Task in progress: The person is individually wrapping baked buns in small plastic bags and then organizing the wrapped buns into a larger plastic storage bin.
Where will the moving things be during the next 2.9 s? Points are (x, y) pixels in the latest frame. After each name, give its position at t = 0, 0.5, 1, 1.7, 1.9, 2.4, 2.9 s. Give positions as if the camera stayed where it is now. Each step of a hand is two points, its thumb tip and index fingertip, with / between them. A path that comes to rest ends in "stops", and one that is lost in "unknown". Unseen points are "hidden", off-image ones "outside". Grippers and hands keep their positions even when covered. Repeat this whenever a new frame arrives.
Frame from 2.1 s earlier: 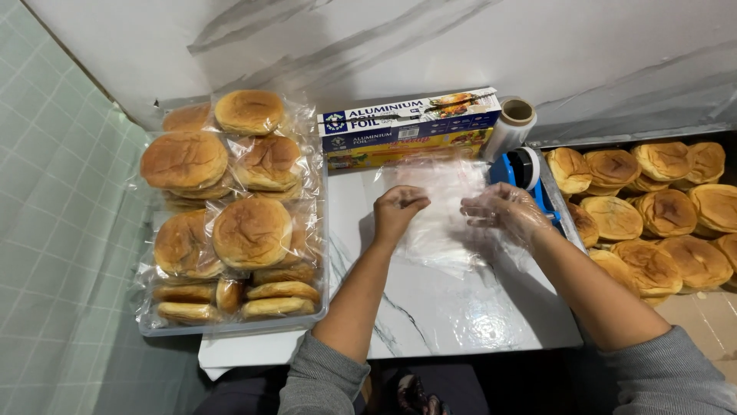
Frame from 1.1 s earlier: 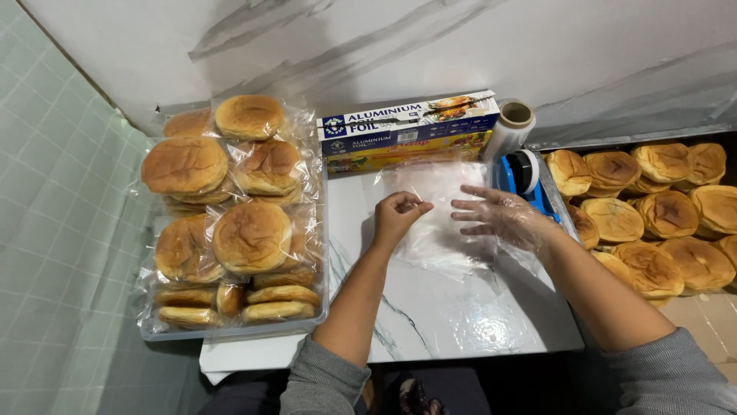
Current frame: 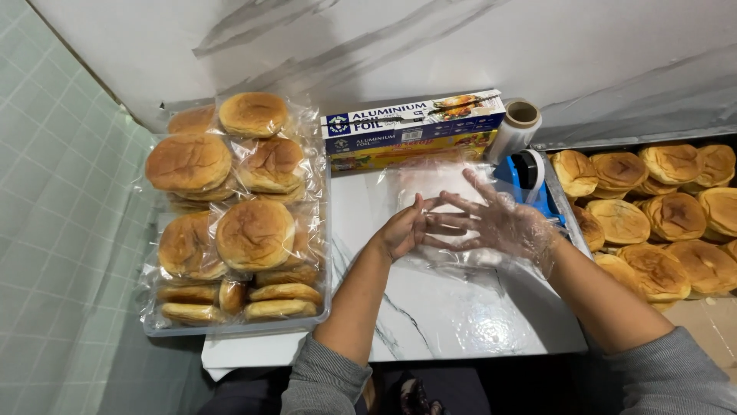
left hand: (419, 190)/(456, 203) (426, 194)/(458, 200) (428, 192)/(457, 193) (443, 206)/(448, 188) (436, 201)/(448, 184) stops
right hand: (497, 201)/(459, 176) (498, 198)/(462, 171) (495, 199)/(457, 173) (485, 205)/(447, 185) (490, 202)/(455, 178) (484, 196)/(443, 199) (474, 203)/(435, 196)

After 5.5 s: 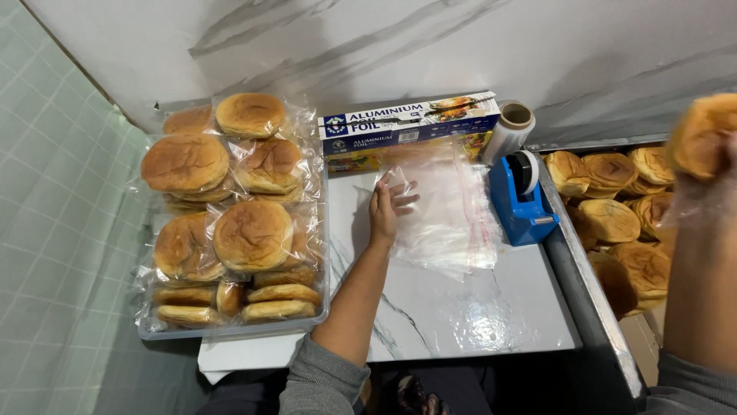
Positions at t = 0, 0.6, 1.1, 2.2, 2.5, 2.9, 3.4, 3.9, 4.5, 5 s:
clear plastic bag: (419, 184) (426, 189) (441, 195) (443, 203) (443, 204) (446, 211) (424, 184) (428, 187) (449, 213) (451, 213)
round golden bun: (705, 136) (495, 187) (480, 197) (441, 203) (442, 204) (445, 212) (417, 190) (424, 195) (450, 219) (451, 217)
left hand: (377, 182)/(391, 168) (385, 182)/(396, 174) (419, 187)/(414, 179) (441, 217)/(429, 187) (440, 219)/(429, 191) (451, 230)/(435, 190) (426, 201)/(414, 188) (426, 198)/(422, 190) (426, 195)/(432, 187) (421, 185)/(425, 189)
right hand: (687, 129)/(693, 108) (495, 188)/(500, 169) (483, 194)/(487, 184) (468, 213)/(467, 190) (473, 212)/(473, 191) (468, 213)/(469, 189) (510, 181)/(496, 167) (470, 192)/(464, 176) (474, 189)/(464, 188) (487, 188)/(491, 180)

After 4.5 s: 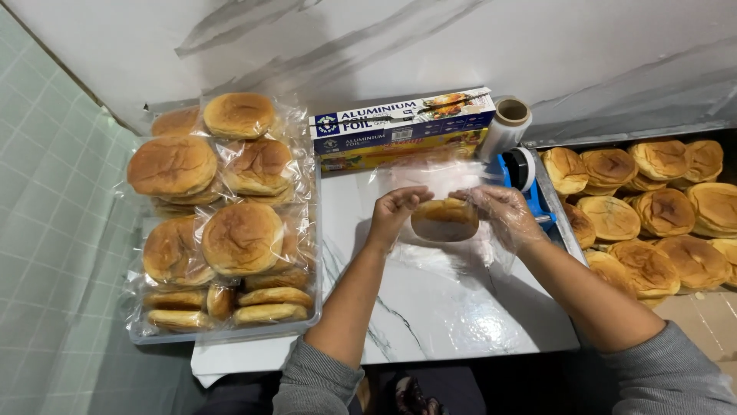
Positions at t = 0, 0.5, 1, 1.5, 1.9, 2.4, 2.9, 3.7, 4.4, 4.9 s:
clear plastic bag: (443, 213) (445, 213) (432, 196) (435, 201) (435, 204) (435, 202) (442, 206) (414, 204) (431, 240) (433, 237)
round golden bun: (444, 219) (445, 217) (431, 196) (434, 201) (435, 204) (437, 202) (442, 206) (414, 204) (431, 240) (433, 237)
left hand: (420, 195)/(426, 186) (414, 185)/(418, 189) (398, 183)/(406, 191) (400, 204)/(397, 214) (408, 208)/(405, 217) (415, 205)/(413, 216) (437, 212)/(419, 179) (403, 189)/(407, 189) (442, 231)/(447, 210) (439, 223)/(443, 204)
right hand: (468, 189)/(458, 187) (482, 187)/(486, 178) (470, 190)/(471, 190) (472, 207)/(478, 191) (475, 208)/(473, 188) (446, 234)/(436, 197) (448, 209)/(445, 199) (451, 243)/(445, 235) (466, 217)/(465, 208) (463, 207)/(465, 207)

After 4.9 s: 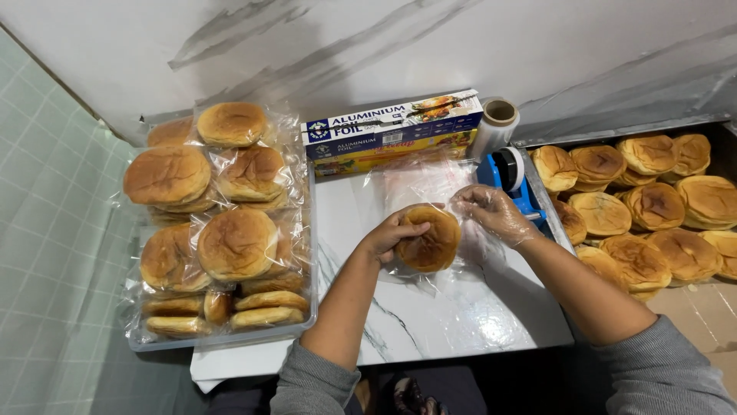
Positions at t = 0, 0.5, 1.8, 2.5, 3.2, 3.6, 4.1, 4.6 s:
clear plastic bag: (427, 237) (434, 234) (418, 195) (417, 195) (391, 189) (357, 191) (181, 240) (183, 242)
round golden bun: (427, 237) (434, 234) (418, 196) (417, 196) (391, 189) (357, 192) (181, 240) (183, 242)
left hand: (432, 223)/(436, 205) (431, 227)/(434, 202) (425, 209)/(405, 187) (427, 208)/(408, 188) (389, 189)/(376, 189) (310, 208)/(310, 197) (164, 263)/(95, 291) (205, 249)/(176, 222)
right hand: (456, 207)/(458, 207) (460, 204)/(460, 189) (439, 233)/(439, 209) (435, 233)/(437, 204) (451, 228)/(452, 223) (451, 226)/(456, 227) (452, 230)/(455, 229) (451, 228)/(452, 222)

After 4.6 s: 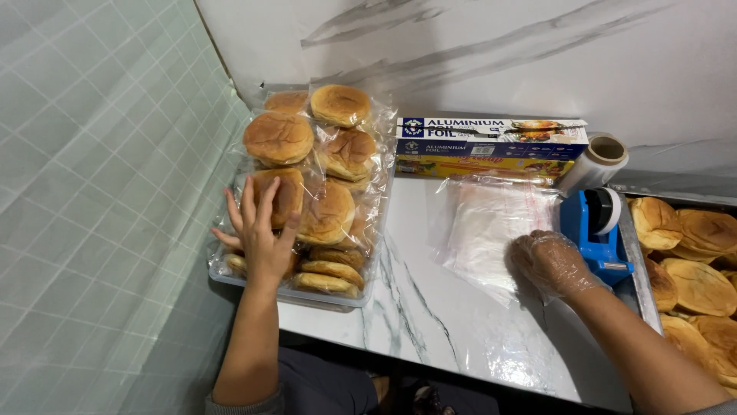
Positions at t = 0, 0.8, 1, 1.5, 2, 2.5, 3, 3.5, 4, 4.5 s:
clear plastic bag: hidden hidden hidden (504, 226) (504, 226) (512, 227) stops
left hand: (296, 209)/(278, 179) (348, 245)/(334, 226) (499, 250)/(521, 239) (504, 245)/(510, 223) (497, 232)/(506, 220) (500, 218)/(511, 199) (510, 226)/(499, 198) (510, 227)/(504, 223) (511, 224)/(509, 214) (505, 229)/(494, 218)
right hand: (519, 255)/(521, 250) (521, 255)/(527, 247) (522, 264)/(528, 246) (524, 266)/(530, 263) (524, 271)/(528, 270) (535, 244)/(554, 213) (558, 224)/(566, 220) (550, 228)/(550, 222) (550, 231)/(548, 229) (559, 219)/(541, 219)

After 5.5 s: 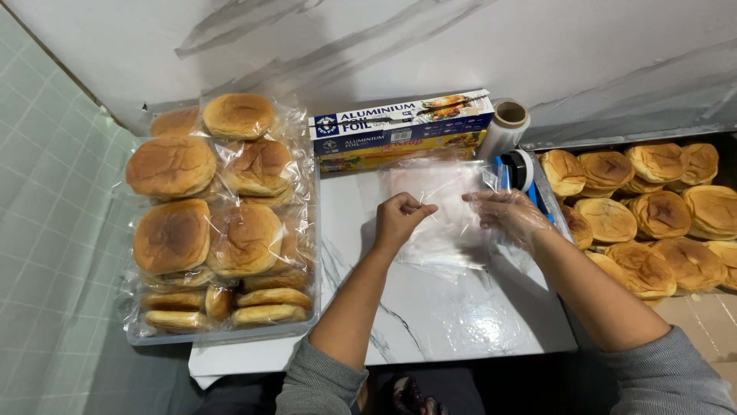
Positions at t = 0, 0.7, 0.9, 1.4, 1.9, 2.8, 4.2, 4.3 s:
clear plastic bag: (447, 205) (443, 207) (442, 207) (438, 201) (446, 214) (447, 216) (452, 221) (452, 222)
left hand: (434, 209)/(423, 208) (430, 207)/(420, 200) (435, 208)/(428, 198) (429, 207)/(429, 195) (420, 197)/(436, 203) (414, 194)/(450, 195) (419, 202)/(456, 210) (422, 200)/(462, 210)
right hand: (473, 206)/(468, 198) (487, 194)/(458, 190) (486, 197)/(456, 186) (493, 200)/(459, 190) (466, 196)/(438, 200) (471, 202)/(442, 198) (502, 185)/(440, 202) (496, 187)/(435, 214)

